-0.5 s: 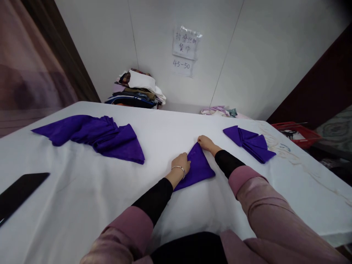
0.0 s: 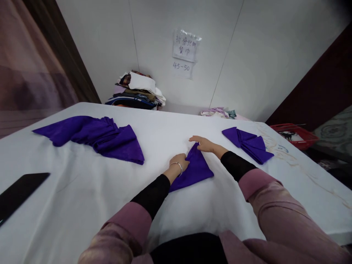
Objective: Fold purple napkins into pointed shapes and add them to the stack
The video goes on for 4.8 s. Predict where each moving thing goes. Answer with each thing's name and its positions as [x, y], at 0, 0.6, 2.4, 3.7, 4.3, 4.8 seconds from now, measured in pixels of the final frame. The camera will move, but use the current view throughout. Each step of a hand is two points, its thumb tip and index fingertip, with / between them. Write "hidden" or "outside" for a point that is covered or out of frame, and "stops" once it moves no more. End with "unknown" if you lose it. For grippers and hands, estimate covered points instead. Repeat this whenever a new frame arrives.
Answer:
purple satin napkin: [196, 167] [195, 170] [195, 171] [195, 169] [193, 172] [192, 173]
left hand: [188, 162]/[186, 161] [188, 164]/[185, 163] [220, 198]/[211, 177] [196, 184]/[188, 168] [186, 163]/[182, 155] [187, 154]/[186, 148]
right hand: [199, 147]/[189, 141] [199, 150]/[195, 150] [216, 190]/[201, 178] [193, 160]/[196, 159] [191, 159]/[193, 159] [191, 157]/[190, 156]

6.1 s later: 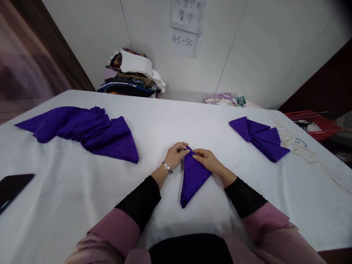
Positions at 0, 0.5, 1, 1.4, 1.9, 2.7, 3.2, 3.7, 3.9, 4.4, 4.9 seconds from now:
left hand: [189, 151]/[187, 151] [189, 151]/[186, 151] [190, 151]/[188, 152] [189, 151]/[189, 153] [189, 151]/[189, 146] [192, 148]/[189, 139] [190, 147]/[189, 137] [190, 147]/[192, 138] stops
right hand: [193, 156]/[190, 155] [194, 156]/[190, 153] [194, 156]/[190, 153] [194, 156]/[191, 152] [195, 156]/[194, 146] [195, 153]/[192, 148] [195, 157]/[194, 147] [194, 158]/[194, 149] [194, 159]/[194, 149] [200, 176]/[199, 160] [210, 172]/[209, 162]

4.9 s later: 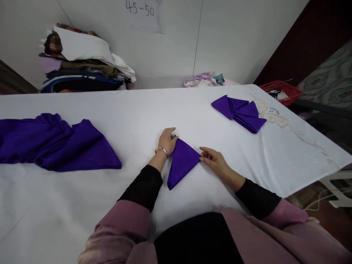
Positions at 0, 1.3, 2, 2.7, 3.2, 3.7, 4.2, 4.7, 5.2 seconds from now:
purple satin napkin: [181, 161] [179, 159] [181, 159] [185, 158] [184, 156] [183, 153] [172, 158] [181, 162] [181, 164]
left hand: [176, 137]/[177, 129] [172, 131]/[170, 126] [193, 177]/[180, 156] [195, 176]/[180, 157] [184, 174]/[180, 157] [177, 167]/[184, 163] [164, 162]/[166, 161] [167, 163]/[164, 159] [158, 187]/[159, 178]

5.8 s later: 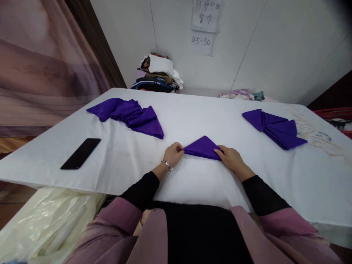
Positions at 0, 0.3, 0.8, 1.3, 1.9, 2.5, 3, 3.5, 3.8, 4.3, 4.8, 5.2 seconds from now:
left hand: [183, 151]/[182, 151] [184, 151]/[185, 150] [181, 150]/[183, 150] [179, 147]/[180, 149] [180, 147]/[185, 145] [209, 160]/[206, 146] [209, 160]/[209, 147] [209, 161]/[209, 147] [207, 158]/[204, 145] [206, 147]/[201, 135] [210, 147]/[206, 136] [198, 141]/[194, 134]
right hand: [215, 149]/[216, 148] [215, 150]/[215, 149] [214, 148]/[214, 149] [213, 149]/[214, 148] [212, 149]/[214, 148] [215, 151]/[217, 150] [231, 155]/[229, 151] [201, 154]/[204, 139] [204, 158]/[207, 143] stops

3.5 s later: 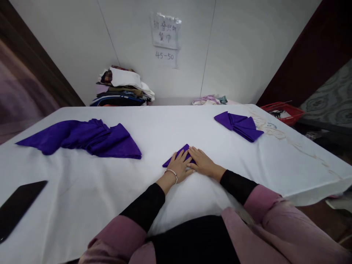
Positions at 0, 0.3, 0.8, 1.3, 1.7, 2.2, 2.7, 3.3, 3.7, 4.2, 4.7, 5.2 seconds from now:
left hand: [195, 170]/[192, 155] [193, 168]/[188, 154] [190, 157]/[182, 146] [194, 156]/[188, 145] [181, 153]/[176, 145] [183, 153]/[176, 153] [182, 157]/[175, 159] [182, 159]/[184, 155] [177, 157]/[178, 155] [179, 155]/[178, 149] [179, 153]/[179, 148] [173, 148]/[170, 142]
right hand: [187, 165]/[186, 149] [190, 168]/[190, 152] [190, 169]/[190, 152] [190, 169]/[190, 152] [190, 168]/[190, 152] [190, 168]/[190, 152] [194, 165]/[193, 149] [196, 163]/[195, 148] [198, 164]/[193, 153] [202, 167]/[194, 156] [202, 166]/[196, 160] [200, 161]/[201, 159]

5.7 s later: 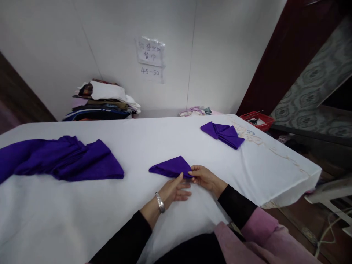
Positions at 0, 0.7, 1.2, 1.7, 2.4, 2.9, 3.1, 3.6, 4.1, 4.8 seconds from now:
purple satin napkin: [175, 167] [177, 172] [184, 174] [184, 171] [183, 177] [182, 178] [181, 180] stops
left hand: [184, 171]/[189, 180] [179, 174]/[176, 170] [185, 179]/[184, 170] [181, 173]/[177, 161] [159, 162]/[159, 159] [158, 166]/[160, 161] [155, 172]/[161, 168] [158, 172]/[163, 173] [156, 172]/[160, 174] [174, 174]/[162, 172]
right hand: [188, 173]/[191, 172] [184, 191]/[185, 189] [188, 175]/[185, 174] [185, 187]/[183, 177] [190, 191]/[185, 184] [188, 192]/[182, 183] [188, 192]/[181, 179] [191, 190]/[184, 178] [190, 191]/[184, 175] [189, 191]/[187, 172]

